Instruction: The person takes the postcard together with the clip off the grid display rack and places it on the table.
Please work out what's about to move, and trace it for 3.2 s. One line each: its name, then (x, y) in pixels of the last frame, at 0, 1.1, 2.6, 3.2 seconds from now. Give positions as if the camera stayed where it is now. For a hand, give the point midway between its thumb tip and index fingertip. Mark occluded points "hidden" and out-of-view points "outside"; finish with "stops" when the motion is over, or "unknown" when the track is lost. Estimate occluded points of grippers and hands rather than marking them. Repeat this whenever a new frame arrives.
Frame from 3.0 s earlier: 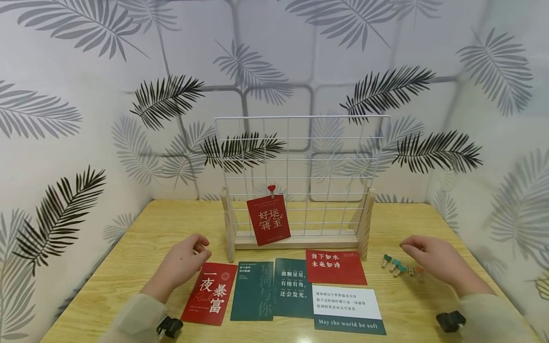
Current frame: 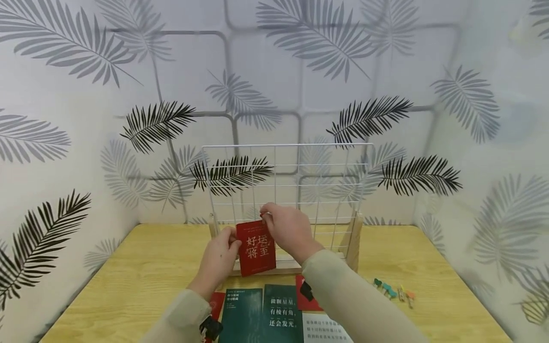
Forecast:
red postcard reading 好运将至: (256, 248) (246, 252) (183, 267) (171, 280)
small wooden clip with red heart: (263, 217) (277, 221) (345, 244) (382, 266)
left hand: (245, 233) (235, 235) (178, 245) (170, 257)
right hand: (265, 210) (278, 216) (340, 238) (374, 256)

